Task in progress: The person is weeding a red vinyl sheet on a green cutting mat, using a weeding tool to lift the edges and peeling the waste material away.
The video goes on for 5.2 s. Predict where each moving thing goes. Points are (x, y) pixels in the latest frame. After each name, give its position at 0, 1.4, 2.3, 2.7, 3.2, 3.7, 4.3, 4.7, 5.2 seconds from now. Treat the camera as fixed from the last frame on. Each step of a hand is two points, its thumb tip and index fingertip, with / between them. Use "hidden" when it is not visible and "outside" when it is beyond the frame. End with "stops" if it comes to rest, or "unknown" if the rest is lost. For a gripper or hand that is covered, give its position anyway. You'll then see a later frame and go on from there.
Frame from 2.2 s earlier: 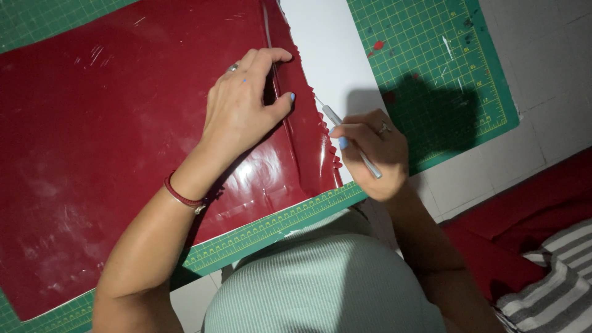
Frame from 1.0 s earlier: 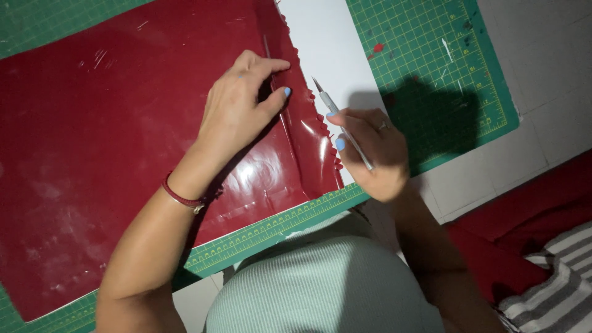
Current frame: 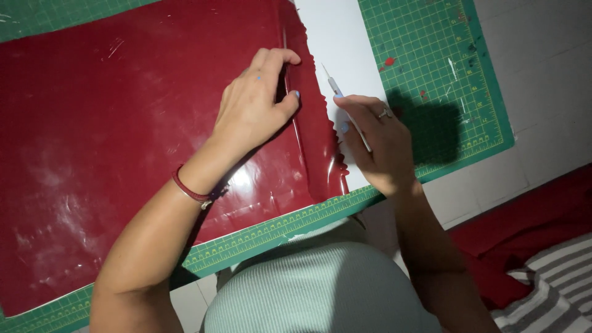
silver craft knife: (347, 109) (350, 108) (343, 96) (327, 83) (331, 79) (331, 78) (333, 79) (337, 78) (348, 83)
red vinyl sheet with white backing: (181, 134) (179, 135) (175, 137) (173, 137) (173, 136) (172, 136) (173, 136) (175, 134) (191, 121)
left hand: (289, 96)/(295, 63) (275, 78)/(271, 38) (269, 67)/(272, 31) (275, 68)/(275, 29) stops
right hand: (351, 122)/(339, 101) (355, 123)/(342, 101) (345, 115)/(332, 90) (336, 96)/(313, 72) (341, 91)/(322, 70) (344, 90)/(322, 68) (346, 90)/(323, 69) (349, 90)/(328, 70) (353, 100)/(336, 81)

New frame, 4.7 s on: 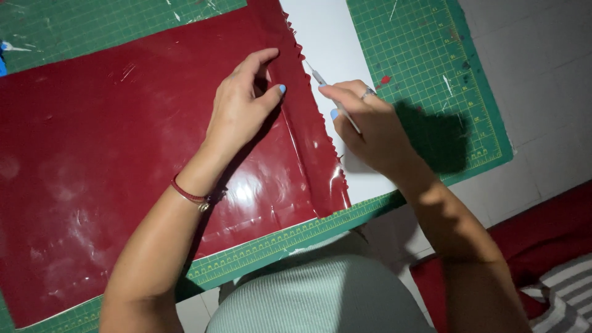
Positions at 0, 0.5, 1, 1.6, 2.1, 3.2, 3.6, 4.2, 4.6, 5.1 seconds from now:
silver craft knife: (333, 97) (344, 101) (355, 104) (347, 138) (349, 138) (344, 145) (345, 145) (345, 144) (347, 148) (349, 147)
red vinyl sheet with white backing: (180, 152) (195, 139) (193, 140) (195, 158) (202, 154) stops
left hand: (277, 90)/(276, 53) (279, 88)/(278, 51) (289, 99)/(277, 49) (285, 110)/(275, 69) (294, 125)/(288, 75) (297, 117)/(307, 109) stops
right hand: (345, 109)/(325, 90) (349, 118)/(332, 99) (356, 108)/(341, 106) (337, 154)/(336, 131) (342, 151)/(338, 130) (339, 153)/(337, 128) (342, 152)/(337, 129) (345, 152)/(337, 128) (345, 154)/(338, 133) (351, 152)/(341, 133)

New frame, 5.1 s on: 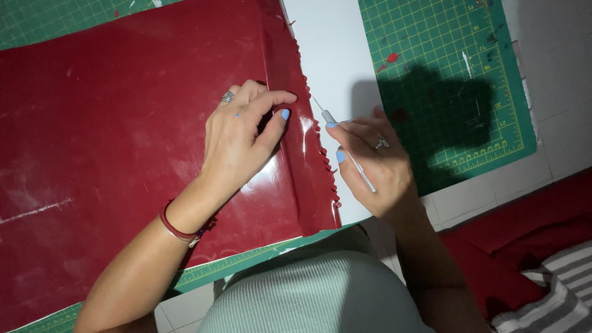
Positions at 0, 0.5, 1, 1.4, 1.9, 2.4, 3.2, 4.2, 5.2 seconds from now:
silver craft knife: (344, 144) (342, 146) (342, 145) (351, 148) (368, 170) (367, 173) (369, 179) (367, 179) (379, 177)
red vinyl sheet with white backing: (172, 154) (172, 153) (173, 152) (175, 152) (178, 151) (180, 150) (182, 150) (185, 150) (200, 152)
left hand: (280, 109)/(291, 99) (280, 110)/(290, 98) (279, 109)/(291, 109) (283, 111)/(291, 108) (284, 120)/(291, 106) (284, 119)/(294, 111) (286, 119)/(295, 109) (291, 137)/(301, 125) (284, 137)/(299, 118)
right hand: (347, 149)/(334, 128) (346, 152)/(332, 129) (347, 152)/(332, 130) (350, 149)/(339, 132) (368, 153)/(349, 159) (368, 168)/(349, 164) (369, 177)/(351, 171) (372, 167)/(349, 172) (387, 198)/(363, 172)

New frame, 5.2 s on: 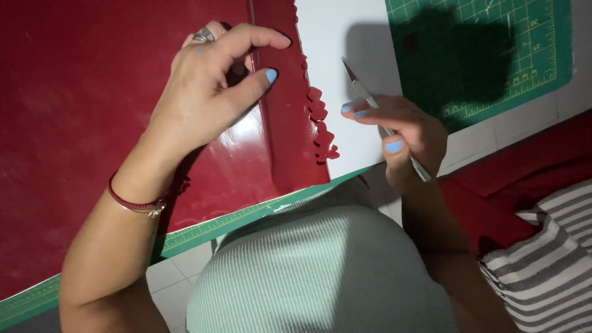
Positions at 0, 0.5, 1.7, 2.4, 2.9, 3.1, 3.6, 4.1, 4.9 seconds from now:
silver craft knife: (385, 120) (378, 118) (373, 121) (338, 145) (343, 141) (340, 138) stops
red vinyl sheet with white backing: (161, 99) (152, 97) (124, 100) (118, 96) stops
left hand: (267, 75)/(283, 47) (252, 74)/(263, 27) (213, 60)/(228, 3) (235, 67)/(246, 10) (243, 71)/(255, 16) (245, 71)/(257, 17) (241, 72)/(255, 17) (239, 74)/(255, 20) (238, 75)/(252, 21)
right hand: (396, 144)/(365, 115) (383, 134)/(355, 113) (369, 133)/(351, 110) (343, 140)/(316, 128) (355, 132)/(321, 121) (355, 129)/(319, 117) (353, 128)/(318, 116) (354, 127)/(318, 118) (352, 126)/(315, 121)

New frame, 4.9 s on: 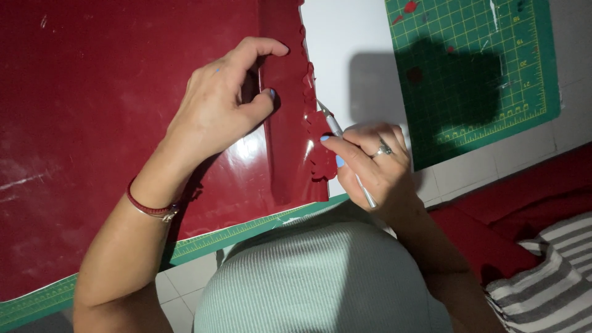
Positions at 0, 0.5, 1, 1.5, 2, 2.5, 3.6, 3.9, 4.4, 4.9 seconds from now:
silver craft knife: (347, 154) (348, 152) (348, 151) (340, 141) (339, 139) (339, 139) (343, 156) stops
left hand: (264, 97)/(279, 54) (262, 98)/(278, 53) (261, 98)/(277, 41) (271, 92)/(279, 39) (263, 92)/(278, 40) (257, 95)/(276, 40) stops
right hand: (361, 146)/(329, 140) (364, 148)/(330, 139) (360, 144)/(332, 139) (336, 147)/(329, 123) (337, 142)/(328, 120) (344, 139)/(328, 120) (356, 153)/(327, 140) (356, 153)/(329, 139) (360, 149)/(327, 141) (355, 148)/(324, 139)

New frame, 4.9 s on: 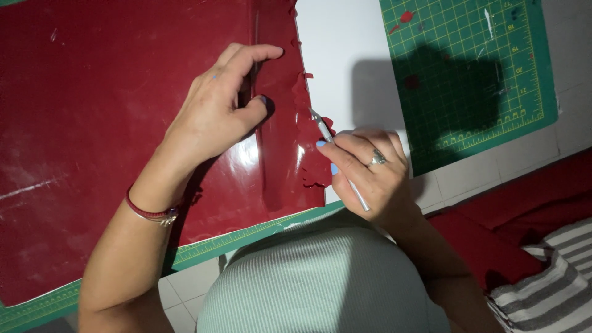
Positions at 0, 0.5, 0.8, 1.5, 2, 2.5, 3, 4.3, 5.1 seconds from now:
silver craft knife: (339, 159) (339, 157) (340, 155) (340, 155) (338, 154) (338, 155) (341, 159) (351, 155) (352, 155)
left hand: (257, 103)/(278, 55) (257, 103)/(278, 55) (257, 103)/(278, 55) (258, 103)/(278, 54) (259, 105)/(279, 55) (265, 103)/(291, 98) (265, 104)/(299, 92) (294, 115)/(308, 97) (294, 114)/(307, 96)
right hand: (354, 154)/(323, 146) (352, 156)/(324, 144) (355, 153)/(325, 142) (355, 153)/(326, 141) (351, 151)/(324, 138) (355, 151)/(327, 142) (361, 151)/(325, 147) (360, 152)/(337, 138) (356, 154)/(340, 138)

